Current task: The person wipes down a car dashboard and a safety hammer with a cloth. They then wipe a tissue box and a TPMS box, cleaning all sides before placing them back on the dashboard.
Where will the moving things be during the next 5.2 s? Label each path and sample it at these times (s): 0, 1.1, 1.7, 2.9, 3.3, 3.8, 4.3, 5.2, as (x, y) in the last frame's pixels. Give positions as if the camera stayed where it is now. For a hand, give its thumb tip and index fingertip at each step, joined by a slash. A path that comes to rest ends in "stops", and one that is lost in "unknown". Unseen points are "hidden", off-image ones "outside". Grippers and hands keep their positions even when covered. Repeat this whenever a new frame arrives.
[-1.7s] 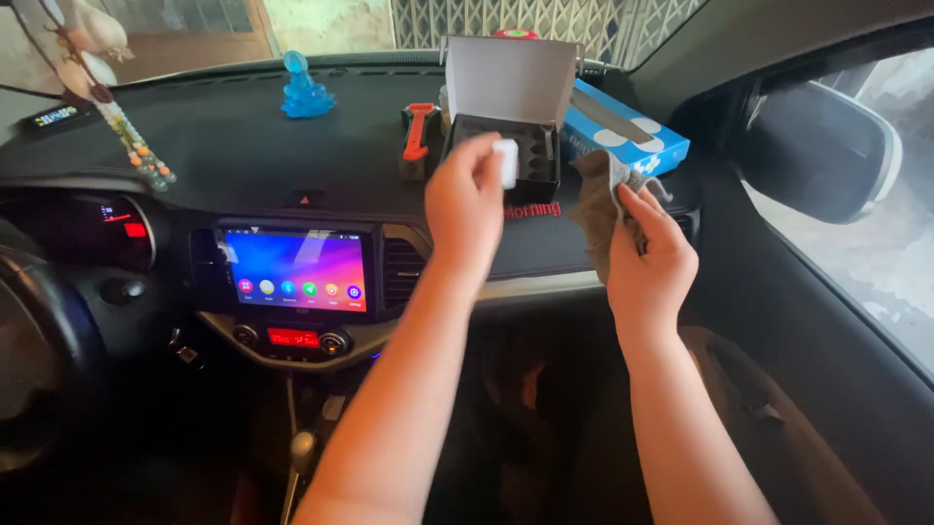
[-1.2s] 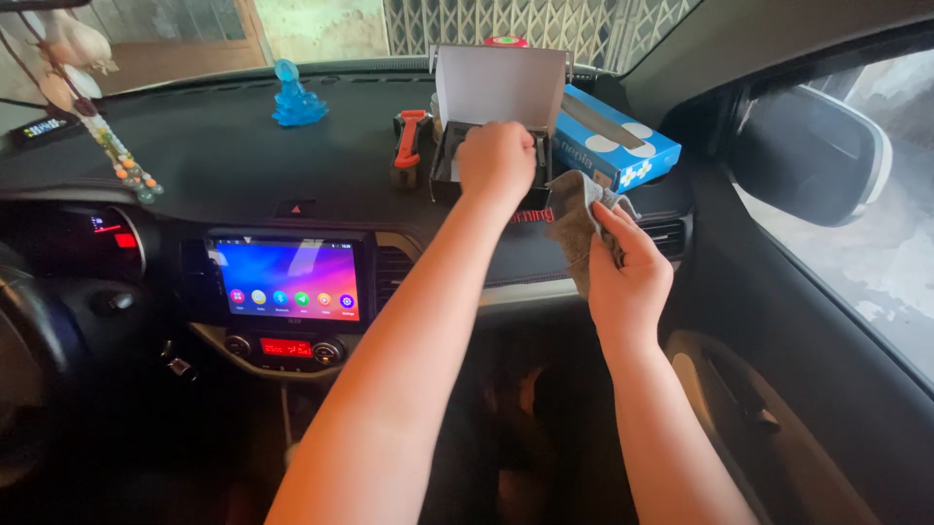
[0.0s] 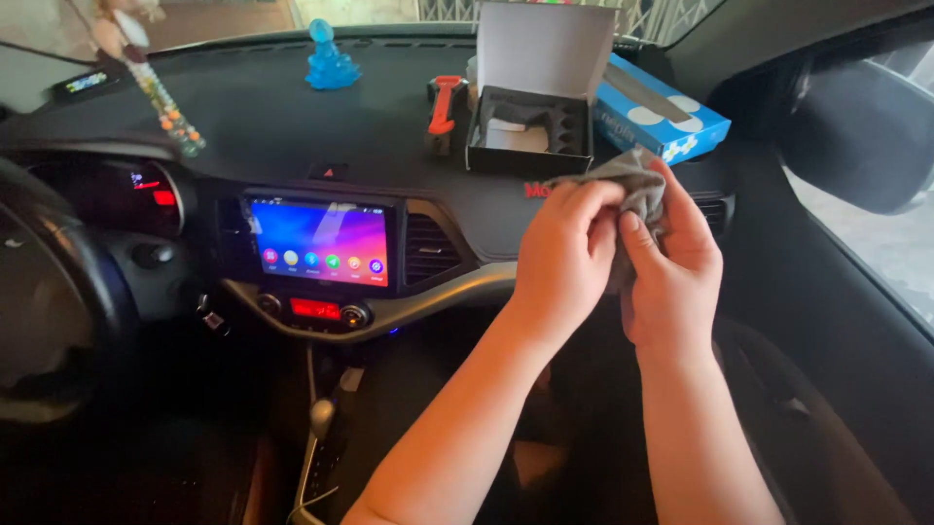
gray cleaning cloth: (625, 197) (602, 241) (600, 274) (598, 278) (592, 267) (596, 224) (603, 183) (617, 226)
left hand: (611, 208)/(616, 196) (593, 245)/(582, 227) (584, 266)/(576, 259) (552, 244)/(548, 238) (557, 240)/(564, 224) (514, 125)/(519, 118) (460, 66)/(445, 16) (495, 152)/(488, 87)
right hand: (625, 217)/(651, 162) (610, 257)/(615, 186) (599, 276)/(613, 198) (595, 274)/(607, 210) (592, 260)/(605, 205) (620, 190)/(623, 166) (614, 121)/(630, 72) (610, 171)/(612, 126)

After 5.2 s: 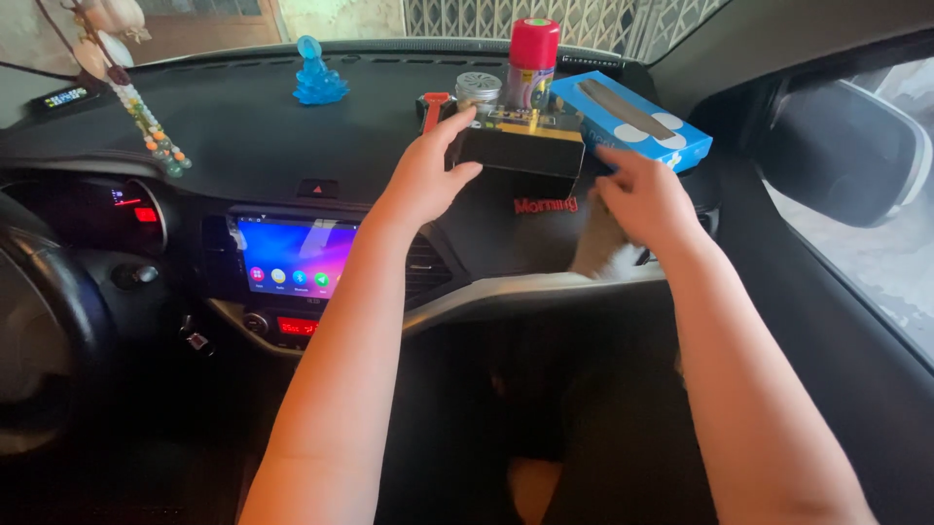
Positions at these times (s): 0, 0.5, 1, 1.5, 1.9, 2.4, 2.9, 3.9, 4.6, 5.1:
gray cleaning cloth: (603, 242) (571, 248) (559, 247) (561, 277) hidden hidden hidden hidden hidden hidden
black TPMS box: (521, 140) (527, 151) (520, 146) (521, 150) (518, 153) (512, 154) (510, 152) (523, 173) (577, 232) (568, 251)
left hand: (479, 171)/(471, 107) (474, 190)/(467, 134) (459, 185)/(459, 156) (466, 178)/(464, 172) (466, 182)/(458, 158) (463, 180)/(455, 158) (462, 179)/(450, 153) (467, 197)/(453, 174) (512, 261)/(493, 201) (496, 270)/(474, 224)
right hand: (594, 188)/(594, 144) (574, 191)/(595, 156) (575, 183)/(582, 166) (587, 176)/(576, 185) (577, 184)/(570, 166) (578, 185)/(576, 181) (559, 202)/(573, 177) (577, 201)/(592, 165) (625, 252)/(634, 217) (616, 275)/(634, 229)

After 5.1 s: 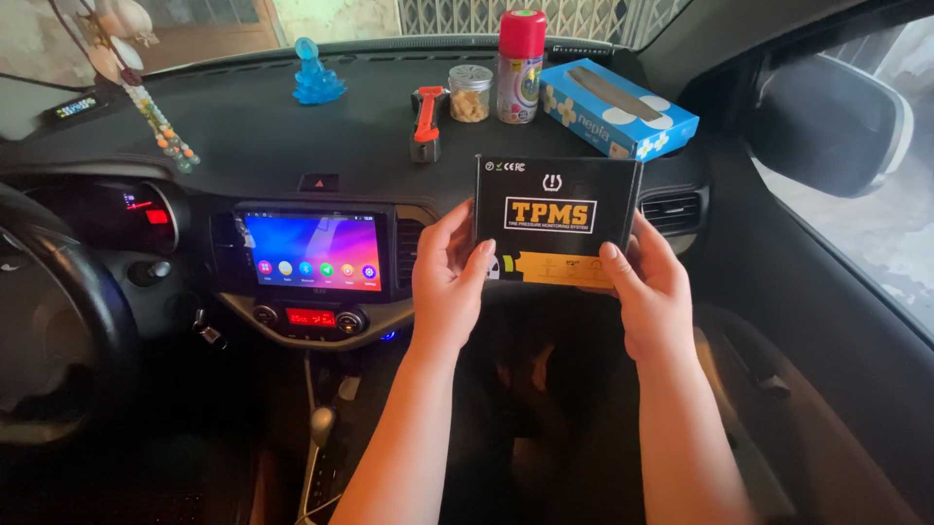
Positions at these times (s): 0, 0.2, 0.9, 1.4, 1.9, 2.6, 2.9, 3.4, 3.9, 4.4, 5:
black TPMS box: (555, 222) (561, 206) (523, 199) (536, 221) (543, 218) (515, 208) (526, 213) (512, 189) (519, 189) (518, 187) (527, 175)
left hand: (491, 248)/(469, 205) (524, 248)/(462, 198) (503, 249)/(480, 217) (472, 239)/(461, 213) (501, 253)/(472, 212) (478, 232)/(448, 203) (488, 239)/(464, 217) (476, 208)/(452, 191) (490, 219)/(458, 194) (485, 212)/(458, 185) (495, 235)/(460, 173)
right hand: (606, 249)/(623, 204) (599, 253)/(642, 202) (544, 283)/(568, 230) (566, 236)/(604, 181) (598, 225)/(619, 189) (529, 256)/(524, 199) (533, 245)/(543, 189) (509, 251)/(521, 174) (532, 228)/(543, 176) (526, 231)/(518, 185) (542, 207)/(539, 161)

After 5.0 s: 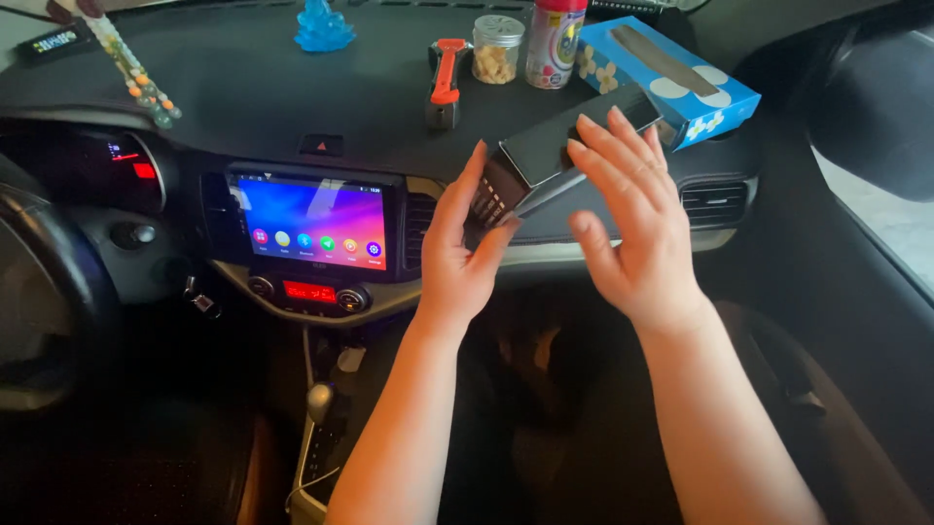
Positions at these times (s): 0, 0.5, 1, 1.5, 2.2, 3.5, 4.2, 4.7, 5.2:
black TPMS box: (562, 157) (558, 179) (581, 183) (587, 181) (513, 155) (563, 171) (573, 167) (626, 140) (584, 153)
left hand: (515, 224)/(481, 149) (521, 233)/(501, 177) (533, 264)/(561, 210) (498, 217)/(517, 210) (505, 204)/(483, 188) (503, 201)/(518, 200) (509, 201)/(514, 174) (584, 255)/(551, 159) (548, 211)/(530, 143)
right hand: (579, 200)/(581, 143) (598, 194)/(580, 155) (604, 212)/(643, 154) (672, 200)/(665, 153) (546, 254)/(529, 194) (566, 227)/(558, 166) (616, 169)/(700, 83) (612, 177)/(667, 127) (589, 189)/(583, 144)

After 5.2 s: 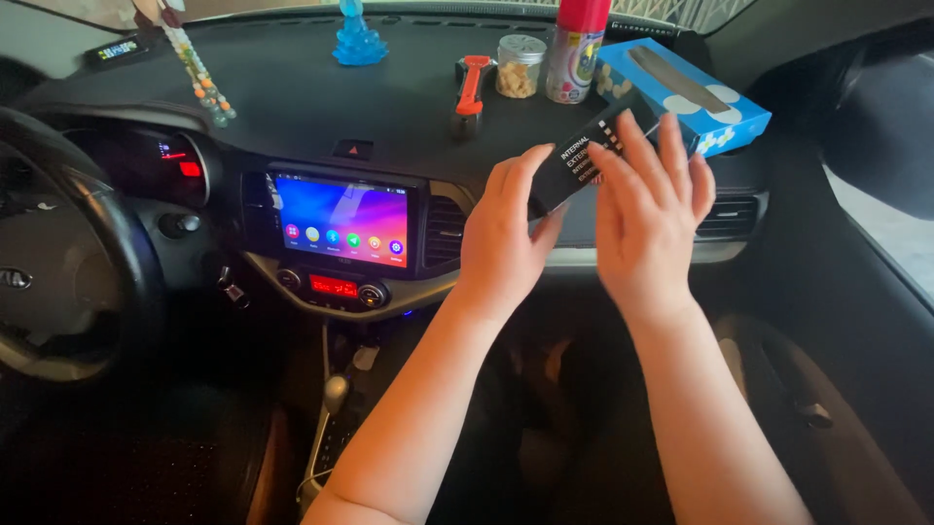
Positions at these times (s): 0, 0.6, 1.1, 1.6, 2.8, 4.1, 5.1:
black TPMS box: (595, 157) (581, 169) (589, 169) (592, 172) (589, 165) (585, 194) (589, 187)
left hand: (562, 210)/(547, 147) (553, 211)/(542, 152) (544, 213)/(527, 141) (535, 217)/(540, 159) (534, 203)/(517, 150) (544, 239)/(576, 196) (562, 239)/(523, 162)
right hand: (600, 190)/(594, 149) (633, 168)/(633, 131) (578, 201)/(612, 143) (568, 205)/(574, 164) (635, 179)/(675, 127) (696, 172)/(660, 167) (589, 233)/(641, 168)

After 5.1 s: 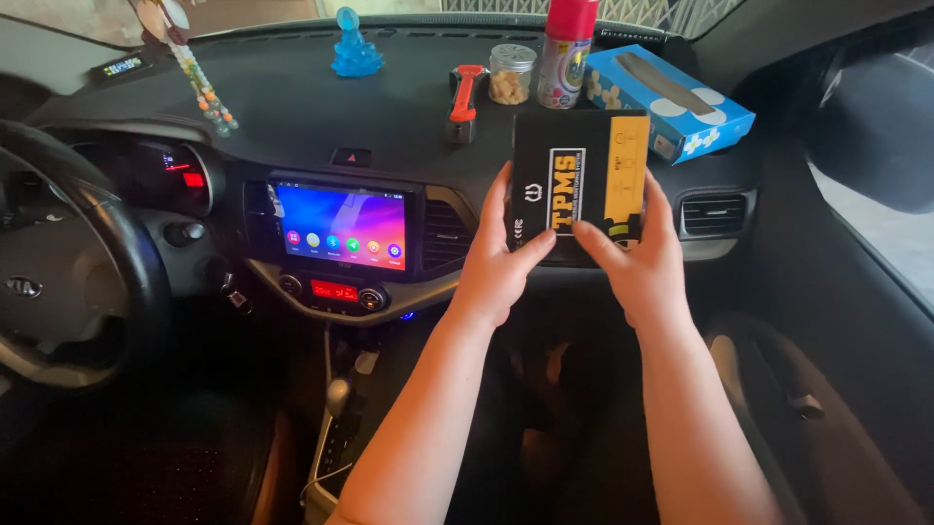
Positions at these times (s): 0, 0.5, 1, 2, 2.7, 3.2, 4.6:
black TPMS box: (578, 185) (579, 191) (581, 209) (547, 144) (646, 105) (654, 101) (654, 101)
blue Nepia tissue box: (670, 102) (670, 102) (670, 102) (701, 91) (745, 139) (605, 157) (609, 192)
left hand: (554, 237)/(514, 163) (542, 220)/(516, 167) (542, 233)/(481, 185) (547, 189)/(476, 128) (627, 145)/(584, 83) (530, 132)/(543, 143) (516, 212)/(475, 188)
right hand: (580, 231)/(630, 167) (609, 221)/(637, 178) (613, 218)/(640, 198) (696, 150)/(720, 123) (745, 240)/(782, 212) (647, 242)/(663, 198) (658, 232)/(717, 185)

